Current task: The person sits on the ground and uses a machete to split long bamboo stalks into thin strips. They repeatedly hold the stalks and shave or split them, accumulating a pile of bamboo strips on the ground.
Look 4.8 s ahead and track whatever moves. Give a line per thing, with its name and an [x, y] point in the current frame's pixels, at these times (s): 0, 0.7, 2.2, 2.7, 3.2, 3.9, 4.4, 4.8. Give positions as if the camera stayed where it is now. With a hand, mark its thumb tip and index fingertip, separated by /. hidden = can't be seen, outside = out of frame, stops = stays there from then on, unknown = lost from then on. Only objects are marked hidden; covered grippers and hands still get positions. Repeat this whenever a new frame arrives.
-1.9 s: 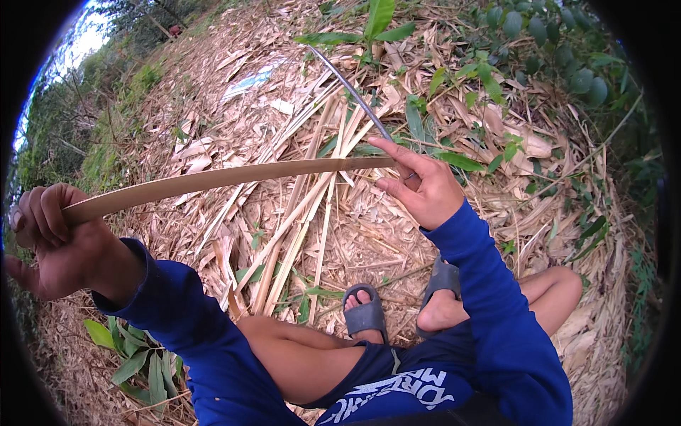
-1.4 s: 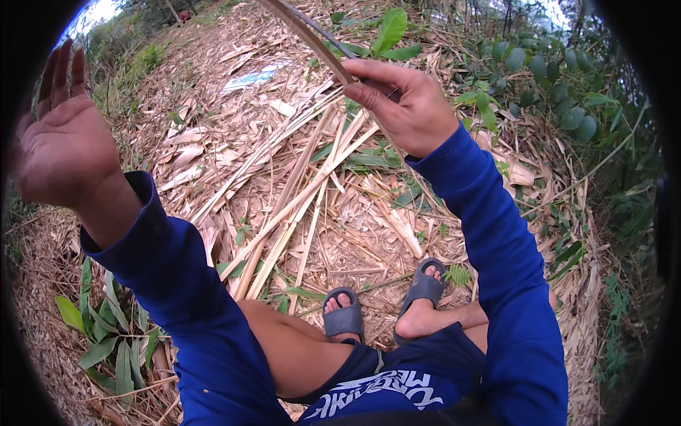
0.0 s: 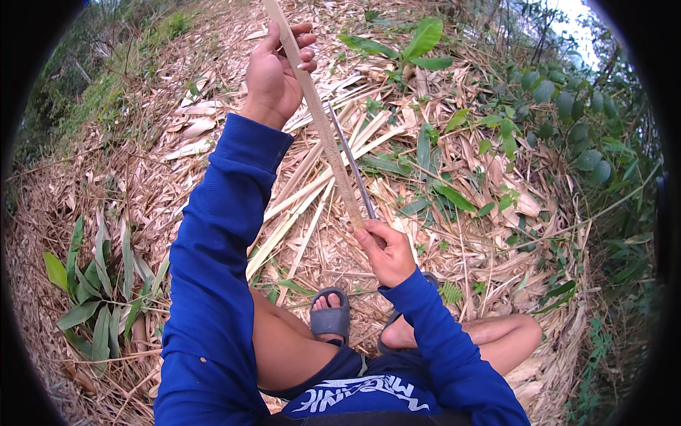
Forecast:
long bamboo strip: [303, 80] [319, 65] [390, 176] [375, 192] [374, 195] [379, 192] [384, 196] [384, 198]
machete: [353, 166] [401, 171] [353, 188] [376, 176] [394, 170] [402, 169] [416, 158] [399, 176]
left hand: [275, 23]/[309, 24] [311, 41]/[331, 63] [265, 276]/[262, 267] [259, 289]/[253, 279] [256, 298]/[251, 290] [348, 346]/[337, 352] [346, 345]/[339, 348] [342, 346]/[335, 348]
right hand: [356, 233]/[355, 230] [388, 232]/[395, 211] [388, 221]/[409, 221] [402, 210]/[426, 214] [424, 205]/[443, 210] [440, 200]/[455, 210] [438, 199]/[457, 207] [443, 198]/[463, 204]

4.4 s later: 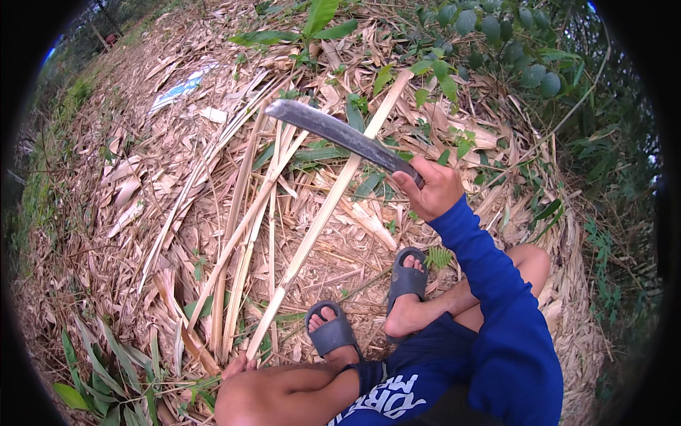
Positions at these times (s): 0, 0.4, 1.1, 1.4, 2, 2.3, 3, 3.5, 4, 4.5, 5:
long bamboo strip: [330, 202] [331, 204] [335, 211] [339, 223] [348, 217] [332, 202] [350, 197] [337, 216] [329, 216] [326, 204] [293, 167]
machete: [351, 138] [340, 166] [389, 112] [413, 91] [434, 78] [363, 156] [328, 192] [388, 118] [369, 126] [407, 90] [348, 173]
left hand: [359, 385]/[353, 386] [355, 389]/[349, 388] [366, 390]/[353, 392] [366, 388]/[350, 392] [362, 388]/[352, 390] [293, 338]/[291, 333] [274, 337]/[270, 339] [329, 386]/[328, 376] [354, 401]/[361, 385] [358, 385]/[355, 374] [268, 285]/[275, 287]
right hand: [394, 176]/[417, 175] [398, 172]/[422, 169] [417, 156]/[434, 156] [432, 135]/[443, 141] [453, 127]/[463, 140] [405, 190]/[424, 189] [371, 213]/[396, 212] [414, 152]/[430, 162] [412, 148]/[427, 153] [432, 125]/[437, 143] [380, 211]/[392, 211]

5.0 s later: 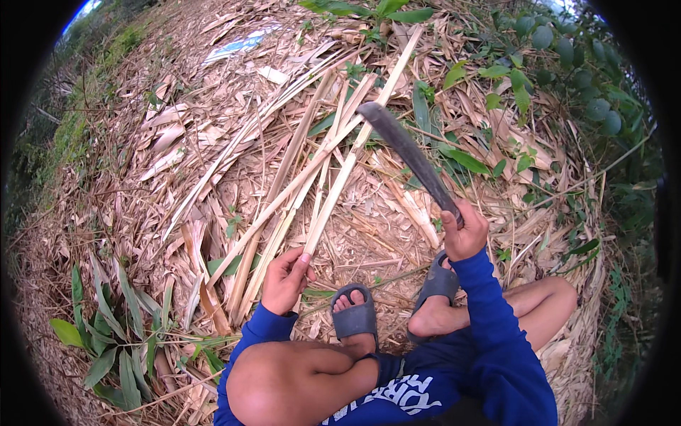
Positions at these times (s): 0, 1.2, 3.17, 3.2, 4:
long bamboo strip: [360, 142] [395, 161] [396, 174] [395, 171] [410, 167]
machete: [417, 162] [364, 170] [407, 150] [422, 138] [375, 168]
left hand: [308, 258]/[314, 260] [331, 268]/[327, 280] [331, 281]/[325, 293] [330, 279]/[324, 292] [332, 272]/[324, 280]
right hand: [442, 208]/[451, 211] [391, 206]/[414, 204] [420, 190]/[439, 194] [422, 190]/[440, 194] [401, 207]/[421, 205]

